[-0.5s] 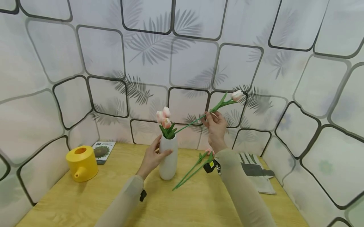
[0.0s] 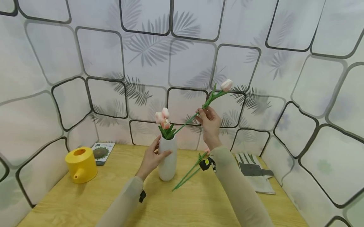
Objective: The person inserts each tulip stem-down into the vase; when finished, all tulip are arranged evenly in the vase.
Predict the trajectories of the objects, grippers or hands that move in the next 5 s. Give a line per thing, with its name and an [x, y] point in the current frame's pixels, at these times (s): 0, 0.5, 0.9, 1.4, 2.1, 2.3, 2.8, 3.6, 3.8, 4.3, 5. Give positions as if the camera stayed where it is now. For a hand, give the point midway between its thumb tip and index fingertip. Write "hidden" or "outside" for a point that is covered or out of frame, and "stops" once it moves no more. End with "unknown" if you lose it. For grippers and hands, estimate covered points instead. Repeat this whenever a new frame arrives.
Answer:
pale pink tulip: [204, 107] [190, 110] [179, 122] [173, 127] [173, 129] [172, 129] [170, 129] [173, 130] stops
right hand: [200, 107] [185, 112] [176, 124] [173, 131] [172, 132] [173, 132] [172, 132] [181, 139] [185, 143] [194, 151] [200, 163]

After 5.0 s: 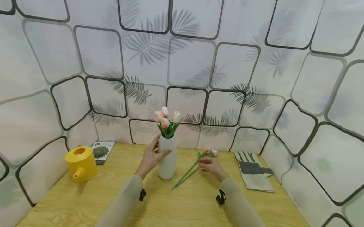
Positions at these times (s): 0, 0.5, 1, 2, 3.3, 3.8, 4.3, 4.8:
pink and white tulip: [197, 169] [197, 169] [198, 171] [199, 163] [212, 135] [215, 124] [214, 119] [203, 113]
right hand: [200, 162] [202, 165] [202, 167] [204, 158] [215, 131] [217, 122] [213, 117] [200, 112]

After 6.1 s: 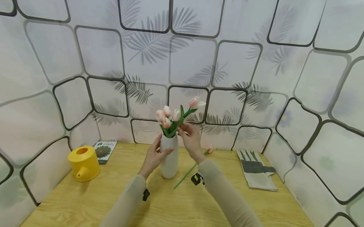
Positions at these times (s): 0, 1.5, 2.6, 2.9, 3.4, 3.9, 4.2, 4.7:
pink and white tulip: [180, 124] [174, 129] stops
right hand: [177, 126] [174, 133] [189, 146] [193, 152] [197, 161] [199, 164] stops

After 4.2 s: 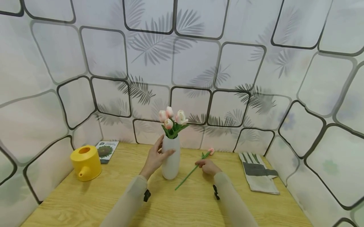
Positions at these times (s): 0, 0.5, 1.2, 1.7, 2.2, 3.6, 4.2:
deeper pink tulip: [197, 166] [201, 166] [208, 161] [213, 152] [217, 140] [221, 124] [215, 117]
right hand: [201, 166] [200, 165] [210, 157] [213, 149] [218, 136] [219, 122] [212, 116]

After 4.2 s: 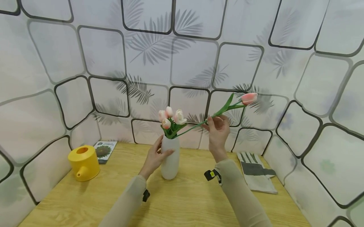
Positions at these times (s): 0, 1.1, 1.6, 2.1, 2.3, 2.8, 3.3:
deeper pink tulip: [213, 117] [204, 105] [195, 105] [187, 120] [185, 122] [182, 124] [180, 127]
right hand: [210, 116] [198, 106] [190, 107] [182, 123] [181, 126] stops

